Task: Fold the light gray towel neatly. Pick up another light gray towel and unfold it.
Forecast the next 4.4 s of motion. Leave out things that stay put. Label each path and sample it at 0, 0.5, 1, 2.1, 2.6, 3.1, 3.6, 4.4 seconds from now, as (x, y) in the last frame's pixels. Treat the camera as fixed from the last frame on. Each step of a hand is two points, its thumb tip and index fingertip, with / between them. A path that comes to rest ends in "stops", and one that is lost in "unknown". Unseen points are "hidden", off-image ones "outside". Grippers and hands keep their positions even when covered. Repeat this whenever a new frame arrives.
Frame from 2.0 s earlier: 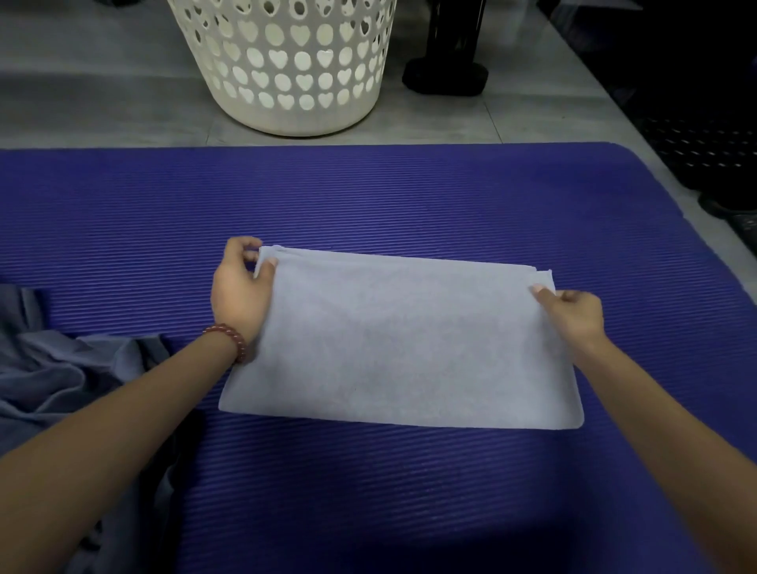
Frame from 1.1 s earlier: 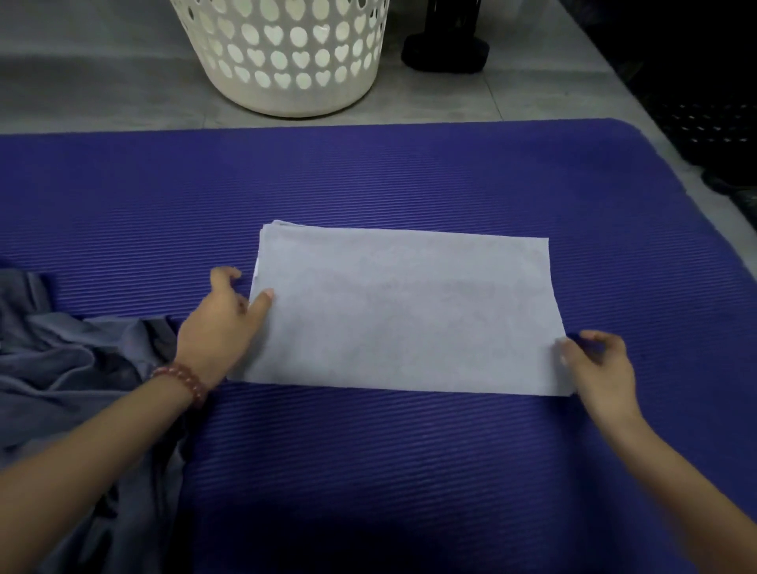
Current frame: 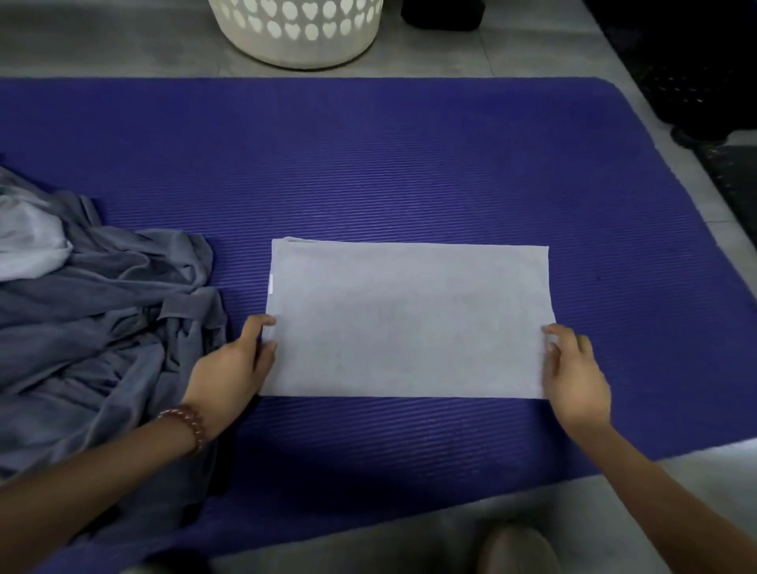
light gray towel: (408, 320) (413, 320) (344, 290) (341, 313) (415, 218) (602, 129) (597, 135) (597, 135)
left hand: (270, 346)/(266, 320) (297, 370)/(303, 325) (275, 270)/(298, 300) (296, 339)/(296, 289) (371, 235)/(379, 182) (562, 157)/(555, 138) (407, 206)/(418, 204) outside
right hand: (554, 343)/(550, 329) (531, 348)/(564, 330) (263, 378)/(268, 296) (372, 349)/(374, 313) (484, 265)/(478, 201) (674, 140)/(704, 107) (508, 181)/(492, 177) (76, 290)/(62, 299)

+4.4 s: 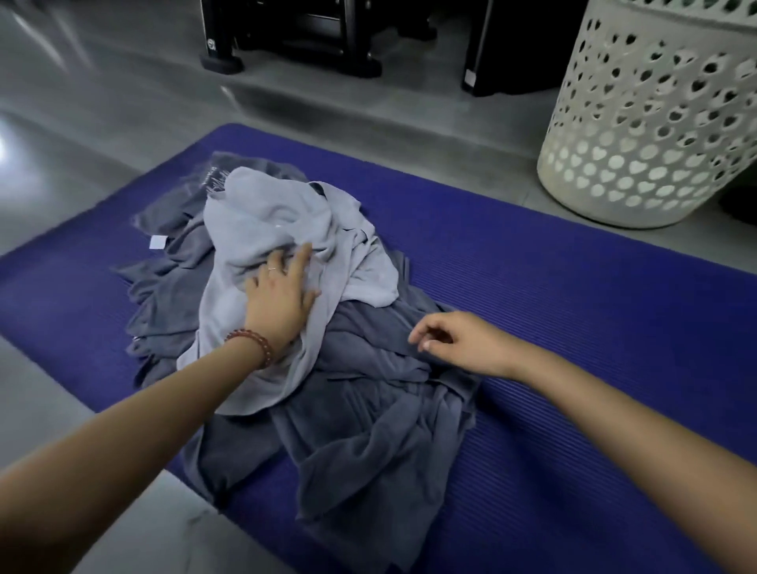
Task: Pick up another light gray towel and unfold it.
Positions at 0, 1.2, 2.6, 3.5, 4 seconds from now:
light gray towel with logo: (260, 266) (560, 377) (605, 439) (714, 407) outside
left hand: (316, 285)/(304, 242) (617, 395)/(630, 388) (487, 395)/(490, 386) (479, 344)/(487, 323) (594, 307)/(590, 334)
right hand: (422, 342)/(408, 342) (717, 424)/(714, 451) outside outside outside

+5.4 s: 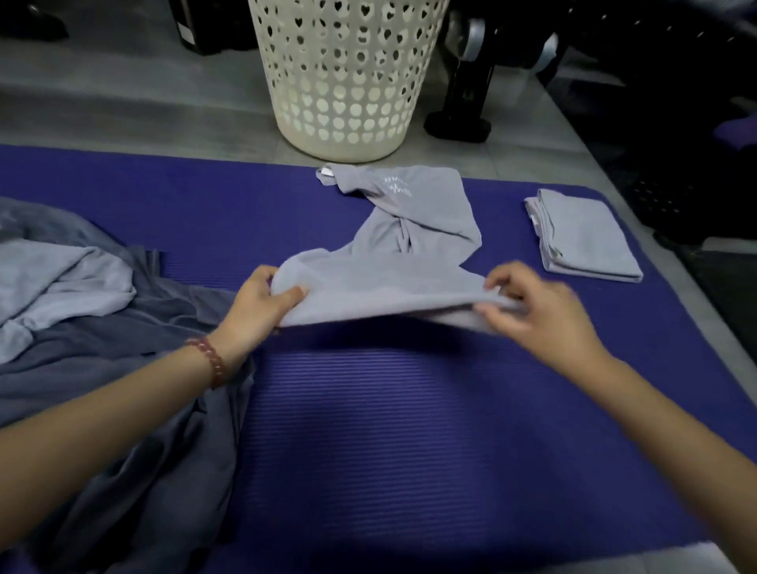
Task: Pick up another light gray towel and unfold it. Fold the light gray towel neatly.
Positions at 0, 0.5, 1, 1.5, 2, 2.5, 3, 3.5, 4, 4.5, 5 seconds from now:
light gray towel with logo: (400, 251) (385, 313) (382, 313) (395, 332) (393, 340) (395, 341) (392, 336) (408, 315) (408, 321) (399, 333) (401, 326)
left hand: (303, 283)/(290, 279) (280, 392)/(297, 364) (275, 371)/(284, 359) (278, 417)/(293, 406) (294, 446)/(286, 422) (290, 437)/(272, 431) (321, 295)/(333, 290) (327, 261)/(339, 258) (333, 271)/(337, 262) (335, 266)/(342, 257) (324, 247)/(321, 234)
right hand: (481, 308)/(488, 285) (502, 435)/(471, 415) (484, 420)/(478, 408) (538, 462)/(520, 438) (515, 463)/(521, 466) (510, 469)/(538, 483) (455, 269)/(460, 276) (525, 249)/(515, 238) (507, 261)/(498, 261) (433, 255)/(444, 259) (436, 251)/(439, 249)

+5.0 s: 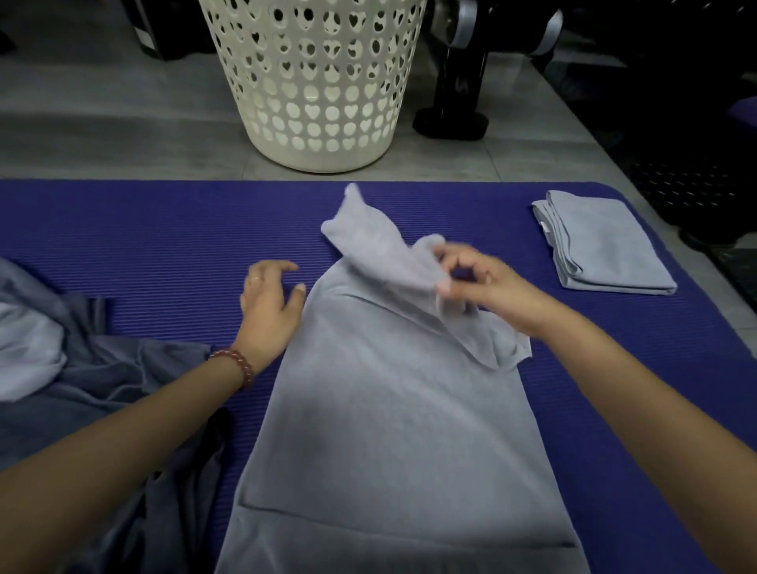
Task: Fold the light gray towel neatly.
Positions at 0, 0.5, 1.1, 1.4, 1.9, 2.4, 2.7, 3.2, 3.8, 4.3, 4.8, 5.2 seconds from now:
light gray towel with logo: (396, 385) (401, 450) (398, 473) (397, 470) (405, 456) (409, 464) (409, 462) (419, 472) (407, 475) (405, 468) (412, 471) (419, 433)
left hand: (298, 283)/(293, 267) (356, 372)/(353, 319) (307, 384)/(323, 394) (246, 483)/(261, 468) (342, 514)/(375, 460) (344, 469)/(341, 463) (330, 474)/(372, 448) (316, 508)/(319, 494) outside outside/(244, 550) (247, 570)/outside (263, 406)/(277, 394)
right hand: (435, 286)/(439, 283) (419, 450)/(428, 393) (539, 461)/(517, 434) (529, 569)/(513, 538) (531, 568)/(535, 505) (573, 560)/(537, 544) outside/(546, 537) outside/(589, 533) outside outside outside (611, 514)/(610, 494)

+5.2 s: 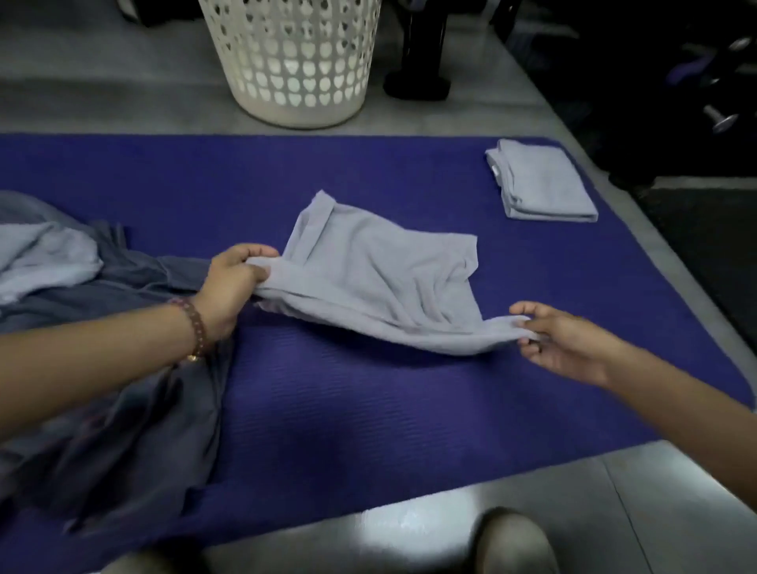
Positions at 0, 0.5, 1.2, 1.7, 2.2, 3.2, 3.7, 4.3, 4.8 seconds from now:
light gray towel with logo: (381, 278) outside (384, 233) (385, 277) (388, 276) (384, 279) (385, 279) (402, 350) (402, 346)
left hand: (265, 267)/(276, 251) outside (257, 289)/(274, 292) (298, 388)/(307, 370) (289, 378)/(297, 380) (265, 365)/(274, 346) (267, 362)/(278, 346) (311, 372)/(304, 377) (334, 237)/(315, 211)
right hand: (515, 327)/(513, 311) outside (504, 306)/(490, 304) (442, 390)/(435, 381) (414, 392)/(409, 394) (462, 359)/(463, 338) (492, 361)/(485, 338) (501, 360)/(501, 354) (460, 225)/(470, 212)

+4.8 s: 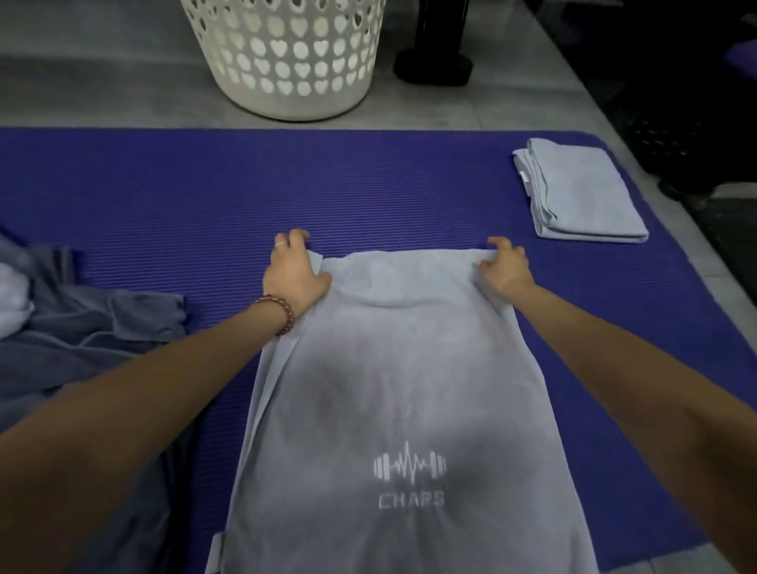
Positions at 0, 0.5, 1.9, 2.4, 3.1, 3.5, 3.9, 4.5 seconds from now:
light gray towel with logo: (405, 408) (401, 384) (400, 378) (400, 380) (402, 383) (397, 381) (396, 370) (397, 403)
left hand: (327, 274)/(304, 241) (277, 241)/(286, 248) (287, 255)/(301, 240) (263, 243)/(270, 242) (274, 238)/(271, 241) (264, 242)/(257, 248) (351, 304)/(349, 271) (328, 487)/(348, 434)
right hand: (479, 259)/(491, 240) (501, 241)/(499, 252) (503, 243)/(498, 252) (499, 243)/(496, 253) (507, 240)/(507, 248) (510, 243)/(501, 255) (409, 308)/(400, 276) (436, 444)/(425, 395)

